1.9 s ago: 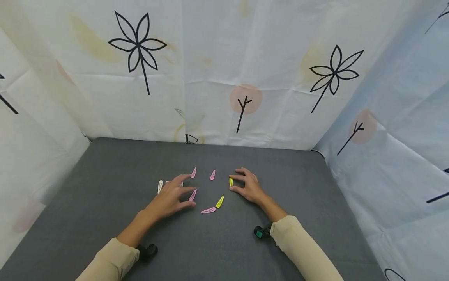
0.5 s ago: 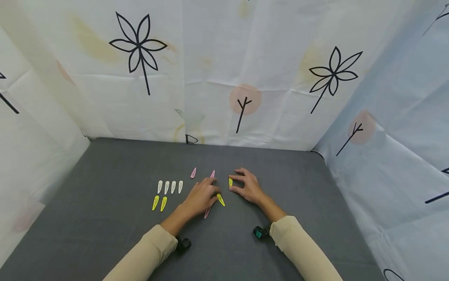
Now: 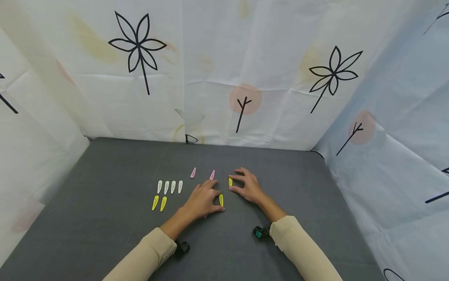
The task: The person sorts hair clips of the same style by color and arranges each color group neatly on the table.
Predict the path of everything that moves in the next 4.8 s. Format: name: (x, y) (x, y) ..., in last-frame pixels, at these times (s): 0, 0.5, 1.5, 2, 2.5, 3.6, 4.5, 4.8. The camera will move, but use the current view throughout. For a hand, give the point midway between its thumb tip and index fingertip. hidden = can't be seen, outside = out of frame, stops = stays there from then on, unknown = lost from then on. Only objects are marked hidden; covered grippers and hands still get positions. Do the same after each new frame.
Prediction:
yellow hair clip: (222, 201) (206, 199) (170, 203) stops
yellow hair clip: (230, 183) (230, 183) (231, 183) (228, 184) (203, 191) (177, 204) stops
left hand: (221, 203) (205, 201) (168, 206) stops

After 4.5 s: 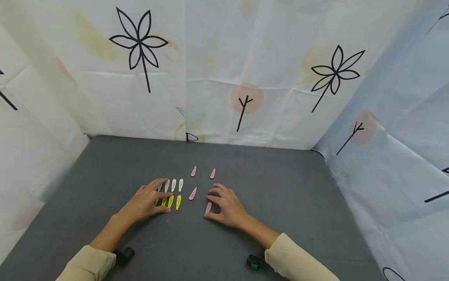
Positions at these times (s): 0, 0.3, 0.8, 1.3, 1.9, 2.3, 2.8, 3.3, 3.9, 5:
pink hair clip: (208, 208) (208, 209) (208, 209) (212, 206) (219, 203) stops
pink hair clip: (193, 194) (193, 194) (193, 194) (193, 194) (193, 194) (193, 194) (194, 193) (195, 197) (196, 198) (192, 203)
left hand: (169, 204) (169, 204) (169, 205) (169, 204) (169, 204) (182, 199) (191, 198) (193, 194) (196, 201) (191, 207)
right hand: (203, 208) (205, 212) (205, 212) (209, 209) (216, 206) stops

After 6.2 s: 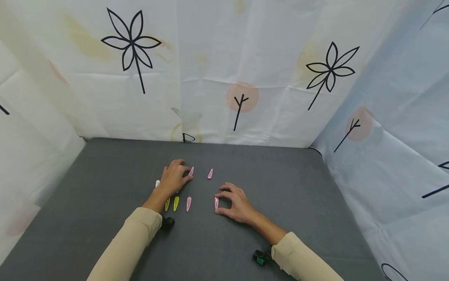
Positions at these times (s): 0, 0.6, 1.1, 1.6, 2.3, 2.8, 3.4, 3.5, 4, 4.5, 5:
pink hair clip: (216, 204) (216, 204) (216, 204) (216, 204) (216, 204) (216, 204) (216, 204) (216, 204) (207, 204) (203, 204) (203, 204)
pink hair clip: (191, 172) (192, 172) (192, 172) (192, 173) (195, 173) (198, 185) (196, 204) stops
left hand: (189, 175) (187, 171) (189, 171) (191, 173) (193, 174) (197, 186) (196, 206) stops

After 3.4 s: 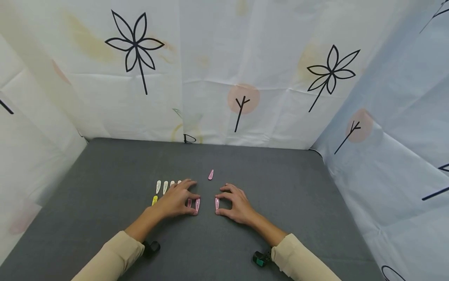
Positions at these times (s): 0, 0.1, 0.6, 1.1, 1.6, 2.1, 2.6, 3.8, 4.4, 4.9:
pink hair clip: (217, 205) (217, 205) (208, 205) (204, 205) stops
right hand: (214, 206) (214, 206) (205, 207) (201, 207) (212, 183) (212, 174) (212, 175) (209, 175) (208, 175) (211, 181)

